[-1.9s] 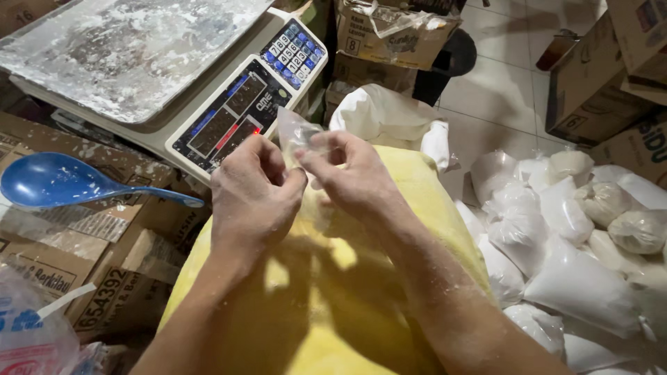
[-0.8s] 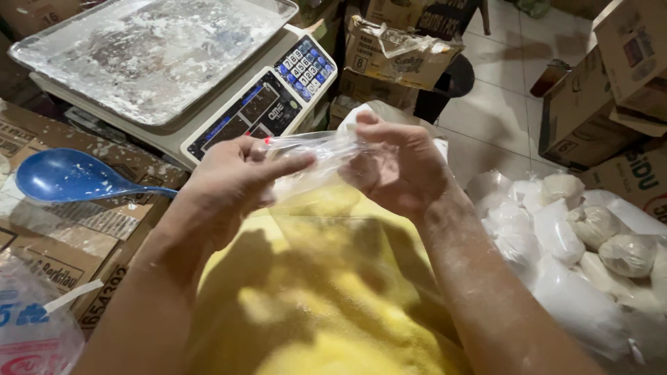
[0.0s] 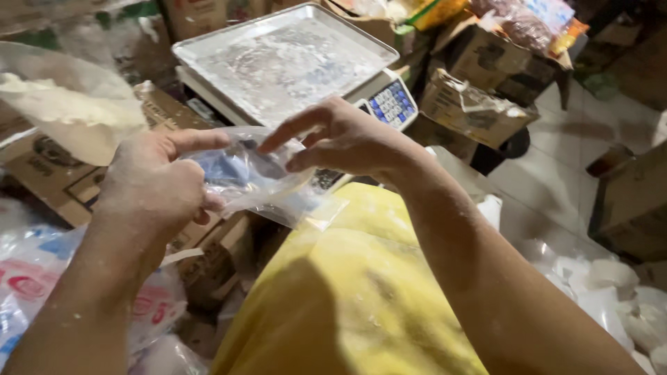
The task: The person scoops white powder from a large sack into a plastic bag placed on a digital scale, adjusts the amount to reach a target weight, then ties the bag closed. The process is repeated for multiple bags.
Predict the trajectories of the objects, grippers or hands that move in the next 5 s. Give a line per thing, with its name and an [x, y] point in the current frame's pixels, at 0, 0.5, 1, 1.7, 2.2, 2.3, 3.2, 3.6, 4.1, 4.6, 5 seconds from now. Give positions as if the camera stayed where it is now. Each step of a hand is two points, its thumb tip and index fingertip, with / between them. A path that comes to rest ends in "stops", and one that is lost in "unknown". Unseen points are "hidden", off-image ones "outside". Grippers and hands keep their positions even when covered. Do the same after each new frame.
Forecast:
clear plastic bag: [269, 179] [240, 197] [220, 199] [223, 201] [199, 185] [203, 180] [213, 166] [198, 155] [199, 145] [191, 128] [248, 45]
translucent plastic scoop: [71, 106] [71, 106] [80, 103] [75, 110] [60, 79] [78, 68] [207, 62] [178, 3] [243, 37] [343, 123] [392, 135]
left hand: [187, 185]/[227, 143] [130, 214]/[159, 186] [91, 233]/[119, 200] [94, 239]/[124, 203] [76, 201]/[90, 188] [78, 174]/[110, 171] [178, 114]/[207, 86] [155, 88]/[145, 34] [156, 83]/[189, 50] [145, 49]/[161, 22] outside
right hand: [291, 167]/[264, 149] [148, 75]/[160, 77] [125, 92]/[149, 109] [123, 95]/[130, 108] [105, 48]/[117, 47] [124, 39]/[124, 8] [185, 74]/outside [155, 25]/outside [242, 17]/outside [378, 117]/[372, 139] [415, 136]/[401, 149]

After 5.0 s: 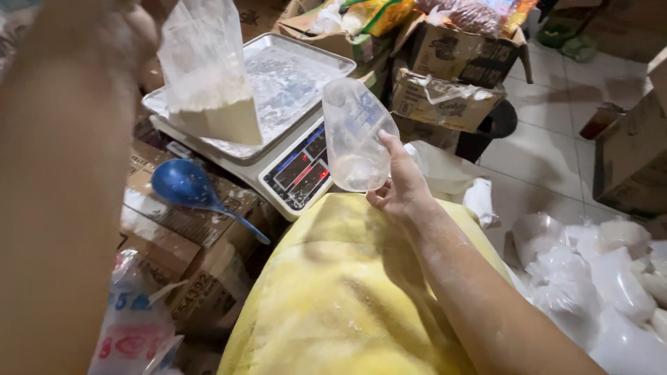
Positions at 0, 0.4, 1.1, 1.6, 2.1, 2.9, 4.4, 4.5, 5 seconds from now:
clear plastic bag: [211, 78] [244, 76] [250, 111] stops
translucent plastic scoop: [356, 135] [386, 138] [417, 141] [481, 157] [437, 197] hidden [431, 189] [439, 183] [462, 167]
left hand: [168, 30]/outside [212, 34]/[178, 1] [357, 105]/[358, 77] [402, 140]/[397, 126] [410, 163]/[386, 145] unknown
right hand: [382, 132]/[375, 147] [410, 135]/[399, 155] [439, 141]/[430, 158] [496, 157]/[515, 171] [428, 202]/[468, 189] [395, 223]/[424, 219] [455, 199]/[447, 193] [464, 194]/[457, 189] [496, 175]/[486, 171]

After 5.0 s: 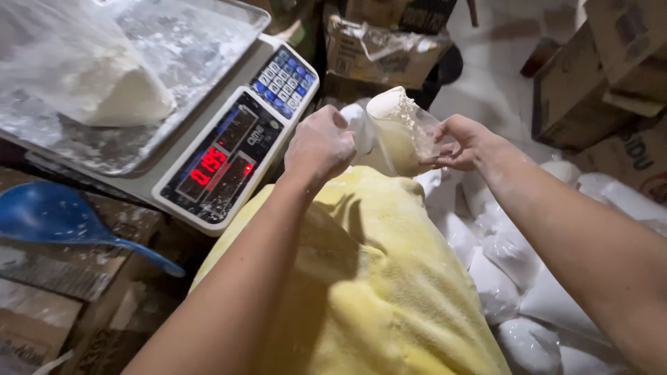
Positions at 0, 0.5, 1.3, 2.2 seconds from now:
clear plastic bag: [94, 71] [94, 71] [118, 58] [109, 52]
translucent plastic scoop: [403, 131] [356, 48] outside outside
left hand: [348, 134]/[340, 125] outside outside outside
right hand: [438, 139]/[428, 134] [400, 38]/[396, 50] outside outside

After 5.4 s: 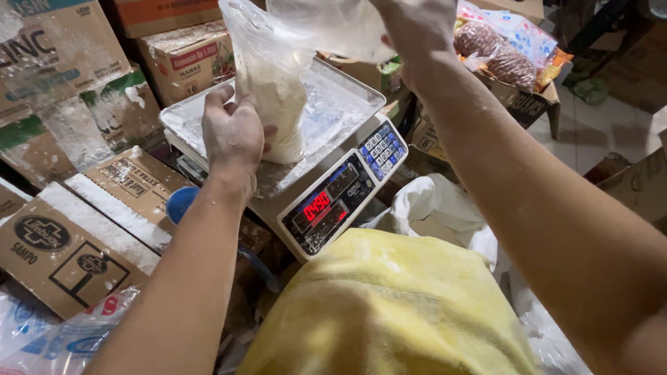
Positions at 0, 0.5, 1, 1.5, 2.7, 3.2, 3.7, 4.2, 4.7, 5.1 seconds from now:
clear plastic bag: [269, 94] [271, 144] stops
translucent plastic scoop: [333, 23] [406, 102] [423, 139] [446, 160] [437, 244] hidden hidden hidden [453, 234] [481, 214]
left hand: [249, 96]/[238, 90] [257, 139]/[246, 132] [265, 150]/[257, 146] [273, 160]/[273, 155] [404, 205]/[398, 201] [407, 225]/[396, 218] [412, 225]/[398, 218] [410, 227]/[388, 204] [413, 221]/[399, 194] [432, 231]/[414, 200]
right hand: outside [439, 93]/[443, 99] [454, 132]/[459, 127] [474, 156]/[481, 158] [449, 244]/[477, 234] [408, 261]/[430, 244] [399, 265]/[408, 249] [424, 272]/[422, 260] [467, 256]/[461, 258] [503, 233]/[503, 230]

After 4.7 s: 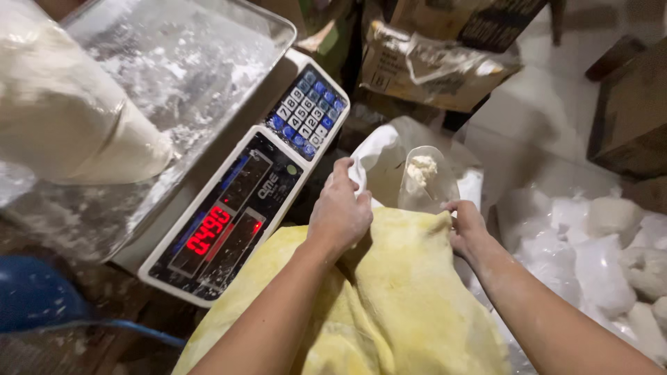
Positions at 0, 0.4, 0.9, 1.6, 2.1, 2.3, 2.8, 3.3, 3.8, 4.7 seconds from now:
clear plastic bag: [68, 104] [68, 104] [68, 104] outside outside outside hidden hidden outside outside
translucent plastic scoop: [427, 182] [456, 165] [439, 110] hidden hidden hidden outside outside hidden [333, 192]
left hand: [365, 195]/[347, 161] [384, 215]/[361, 173] [392, 215]/[344, 149] [96, 128]/outside [74, 164]/outside [73, 164]/outside [53, 176]/outside outside outside outside
right hand: [443, 207]/[438, 208] [481, 184]/[481, 177] [482, 111]/[481, 105] outside outside outside outside outside outside [389, 154]/[396, 134]

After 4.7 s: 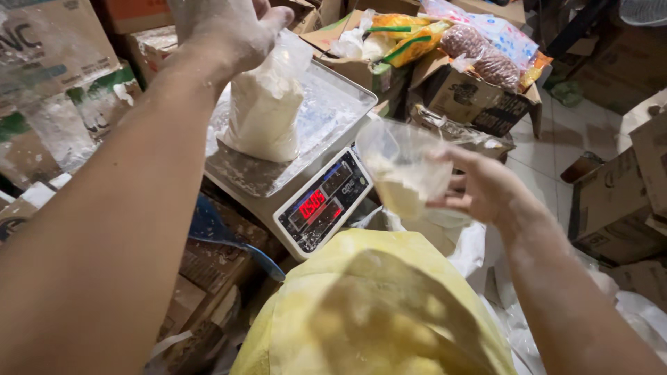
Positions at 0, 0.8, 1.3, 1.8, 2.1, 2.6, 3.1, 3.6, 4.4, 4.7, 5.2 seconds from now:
clear plastic bag: [266, 104] [252, 83] [252, 83] [252, 83] [252, 83] [269, 99] [266, 77] [271, 82] [281, 107] [284, 109] [276, 109]
translucent plastic scoop: [403, 169] [96, 188] [37, 208] outside stops
left hand: [283, 21]/[260, 30] [17, 161]/[71, 168] outside/[42, 188] [4, 121]/outside [205, 36]/[171, 27] [263, 3]/[245, 22] outside outside [293, 8]/outside [297, 93]/[268, 42] [269, 48]/[284, 42]
right hand: [435, 156]/[432, 155] [186, 178]/[193, 184] [131, 201]/[128, 196] [149, 104]/[144, 75] outside [286, 45]/[285, 50] [307, 8]/[316, 17] outside [287, 43]/[282, 55] [276, 21]/[280, 23] outside

